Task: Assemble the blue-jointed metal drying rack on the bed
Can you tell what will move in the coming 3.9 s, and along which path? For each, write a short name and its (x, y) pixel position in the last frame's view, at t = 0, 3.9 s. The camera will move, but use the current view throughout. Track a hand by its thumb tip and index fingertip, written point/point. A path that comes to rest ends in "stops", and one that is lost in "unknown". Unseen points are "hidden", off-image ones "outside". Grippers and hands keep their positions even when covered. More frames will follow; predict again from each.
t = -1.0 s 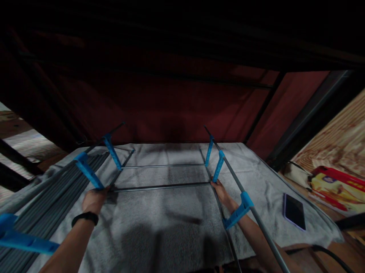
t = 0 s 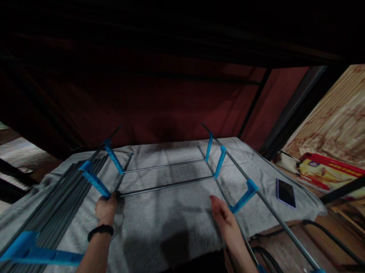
left hand: (116, 193)/(113, 199) (111, 204)/(99, 200)
right hand: (215, 208)/(214, 197) (219, 182)/(225, 176)

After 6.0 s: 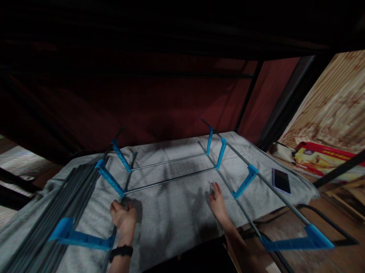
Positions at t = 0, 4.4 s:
left hand: (132, 205)/(119, 202) (78, 178)/(76, 173)
right hand: (213, 196)/(212, 184) (208, 208)/(203, 202)

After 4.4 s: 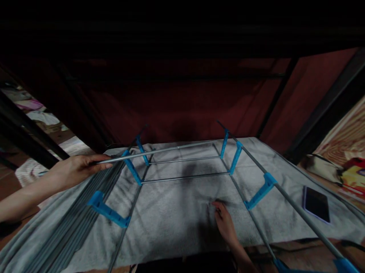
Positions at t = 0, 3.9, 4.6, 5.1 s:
long silver metal rod: (154, 152) (128, 167) (158, 158) (161, 159)
left hand: (108, 164)/(107, 161) (112, 169)/(116, 166) (147, 161)/(148, 160) (173, 161)/(177, 159)
right hand: (217, 214)/(212, 206) (216, 187)/(218, 183) (212, 153)/(213, 153) (212, 151)/(213, 152)

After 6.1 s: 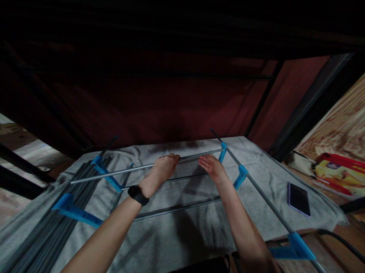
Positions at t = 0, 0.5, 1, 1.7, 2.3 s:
long silver metal rod: (149, 165) (148, 166) (151, 174) (157, 180) (158, 180)
left hand: (177, 161)/(179, 160) (181, 164)/(184, 159) (182, 174)/(187, 171) (178, 176)/(184, 173) (179, 175)/(184, 174)
right hand: (207, 157)/(208, 156) (217, 170)/(218, 167) (220, 173)/(223, 168) (219, 171)/(218, 164) (219, 171)/(217, 164)

